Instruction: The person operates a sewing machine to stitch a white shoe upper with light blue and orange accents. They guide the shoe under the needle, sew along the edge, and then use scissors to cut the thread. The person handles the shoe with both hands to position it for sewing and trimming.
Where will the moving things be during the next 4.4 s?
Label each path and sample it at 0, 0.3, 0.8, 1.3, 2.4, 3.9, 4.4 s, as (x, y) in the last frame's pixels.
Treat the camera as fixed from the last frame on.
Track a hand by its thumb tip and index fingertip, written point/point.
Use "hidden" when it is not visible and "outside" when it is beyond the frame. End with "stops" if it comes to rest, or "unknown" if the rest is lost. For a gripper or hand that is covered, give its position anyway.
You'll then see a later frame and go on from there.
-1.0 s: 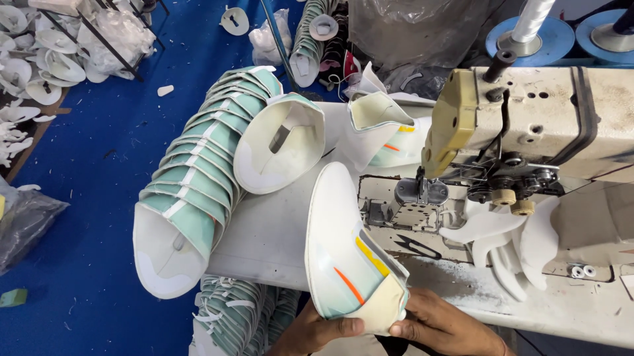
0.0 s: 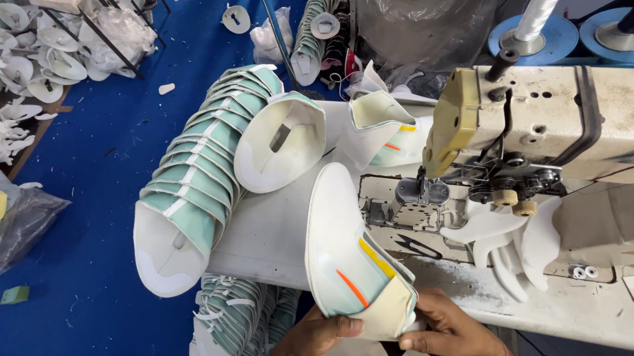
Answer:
white shoe upper with orange and yellow stripes: (352, 261) (357, 266) (354, 260) (351, 258) (361, 264) (348, 273) (350, 272)
left hand: (353, 324)/(375, 285) (359, 329)/(381, 286) (354, 320)/(378, 282) (353, 320)/(379, 285) (358, 322)/(379, 283) (372, 331)/(378, 296) (371, 328)/(375, 295)
right hand: (407, 341)/(390, 307) (405, 342)/(381, 303) (408, 330)/(388, 295) (407, 327)/(389, 300) (399, 345)/(379, 311) (395, 338)/(378, 314) (391, 336)/(380, 318)

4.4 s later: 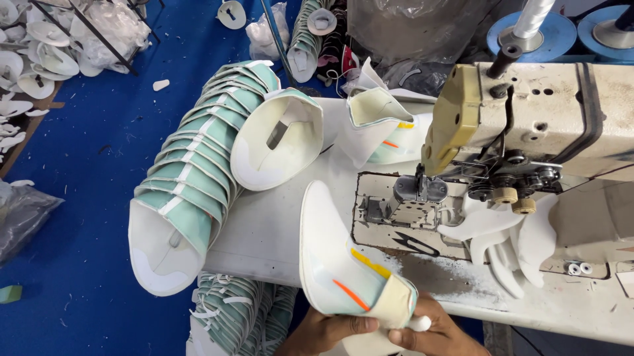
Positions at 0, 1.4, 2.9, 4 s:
white shoe upper with orange and yellow stripes: (350, 269) (353, 266) (354, 266) (364, 268)
left hand: (371, 326)/(375, 292) (369, 319)/(375, 285) (369, 314)/(375, 282) (378, 334)/(389, 286)
right hand: (391, 333)/(379, 315) (397, 342)/(407, 329) (394, 334)/(419, 332) (415, 342)/(395, 322)

